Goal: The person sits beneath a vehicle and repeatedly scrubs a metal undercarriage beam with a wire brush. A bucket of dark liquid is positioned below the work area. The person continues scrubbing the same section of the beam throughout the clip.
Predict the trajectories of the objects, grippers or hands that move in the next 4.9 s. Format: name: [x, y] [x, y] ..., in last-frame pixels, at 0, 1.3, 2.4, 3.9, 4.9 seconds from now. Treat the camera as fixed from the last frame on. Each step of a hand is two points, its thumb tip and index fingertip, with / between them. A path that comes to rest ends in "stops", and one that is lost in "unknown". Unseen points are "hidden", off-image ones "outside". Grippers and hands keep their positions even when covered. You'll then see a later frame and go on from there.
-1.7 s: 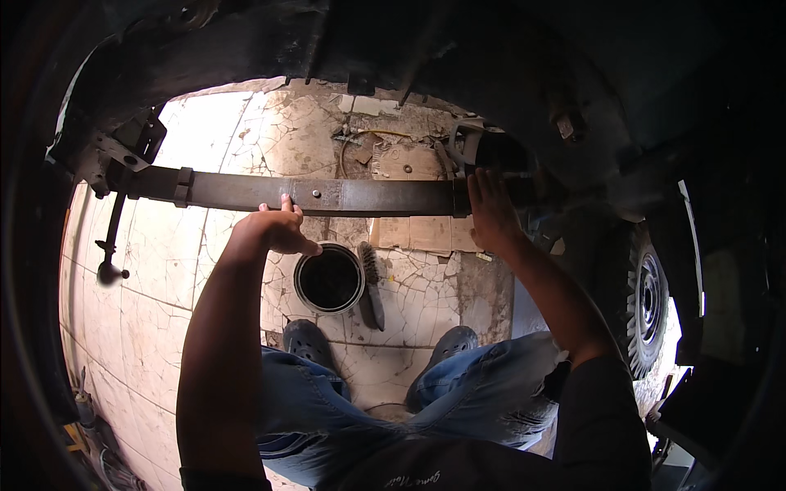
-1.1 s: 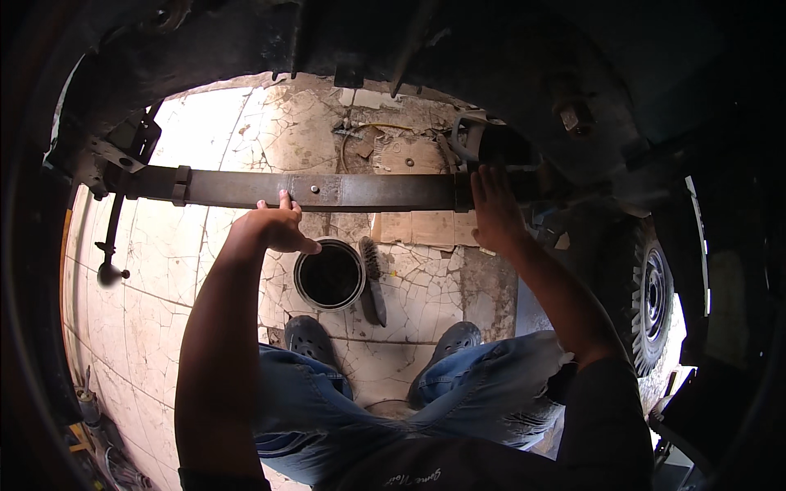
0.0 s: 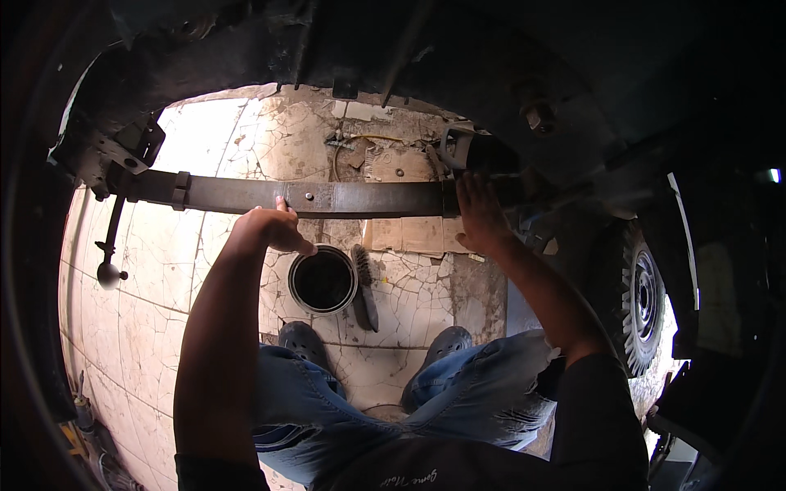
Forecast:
left hand: [313, 254]/[287, 209] [314, 256]/[284, 217] [313, 257]/[285, 212] [314, 258]/[283, 212] [297, 248]/[276, 203]
right hand: [461, 235]/[462, 183] [468, 244]/[464, 201] [469, 239]/[464, 192] [465, 220]/[460, 180] [492, 167]/[493, 169]

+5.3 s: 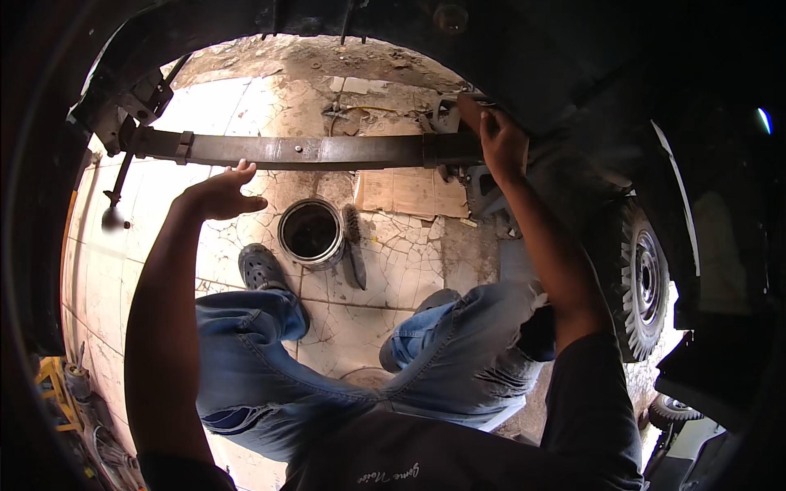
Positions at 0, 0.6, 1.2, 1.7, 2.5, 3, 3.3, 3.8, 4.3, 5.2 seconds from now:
small piece of brown sandpaper: [469, 110] [438, 132] [441, 131] [447, 131] [447, 142] hidden hidden hidden hidden [443, 142]
left hand: [262, 206]/[249, 165] [265, 202]/[262, 151] [256, 201]/[266, 153] [263, 166]/[269, 157] [261, 186]/[265, 171] [274, 166]/[274, 169] [282, 159]/[277, 158] [282, 163]/[279, 160] [281, 162]/[278, 163] [268, 167]/[266, 171]
right hand: [479, 114]/[482, 114] [435, 184]/[427, 138] [437, 179]/[430, 133] [443, 188]/[439, 132] [445, 198]/[441, 146] [450, 192]/[448, 147] [446, 182]/[444, 133] [443, 177]/[442, 129] [444, 173]/[441, 128] [443, 196]/[440, 148]

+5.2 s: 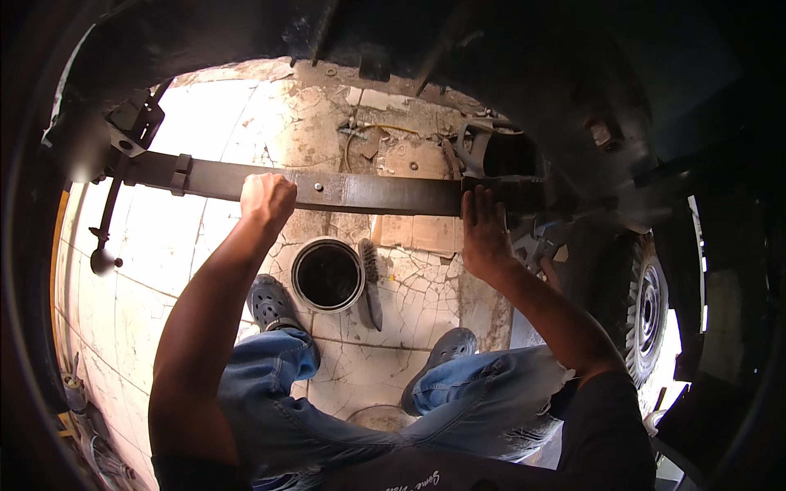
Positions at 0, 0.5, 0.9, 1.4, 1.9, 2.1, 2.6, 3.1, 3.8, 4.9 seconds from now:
right hand: [470, 241]/[473, 191] [470, 237]/[470, 189] [472, 220]/[474, 171] [471, 222]/[474, 173] [472, 233]/[474, 183] [470, 223]/[472, 173] [470, 224]/[471, 174] [475, 225]/[473, 174] [474, 216]/[470, 176] [475, 216]/[466, 181]

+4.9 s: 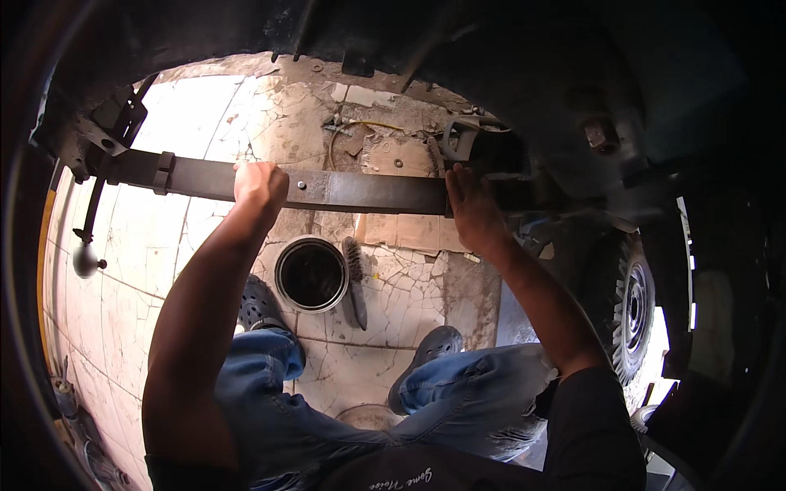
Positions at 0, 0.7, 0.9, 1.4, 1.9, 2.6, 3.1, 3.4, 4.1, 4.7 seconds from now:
small piece of brown sandpaper: [459, 168] [452, 167] hidden hidden hidden [454, 171] [455, 178] [452, 158] [455, 175] [406, 279]
left hand: [266, 187]/[263, 189] [274, 186]/[271, 183] [277, 196]/[273, 173] [276, 184]/[272, 186] [267, 183]/[268, 185] [244, 212]/[240, 171] [266, 214]/[254, 168] [288, 212]/[280, 157] [260, 202]/[254, 166] [274, 215]/[270, 189]
right hand: [461, 209]/[453, 173] [460, 218]/[447, 174] [464, 240]/[453, 197] [463, 238]/[453, 193] [455, 228]/[452, 183] [437, 210]/[444, 173] [434, 234]/[443, 183] [419, 203]/[443, 156] [448, 216]/[445, 179] [395, 308]/[391, 281]

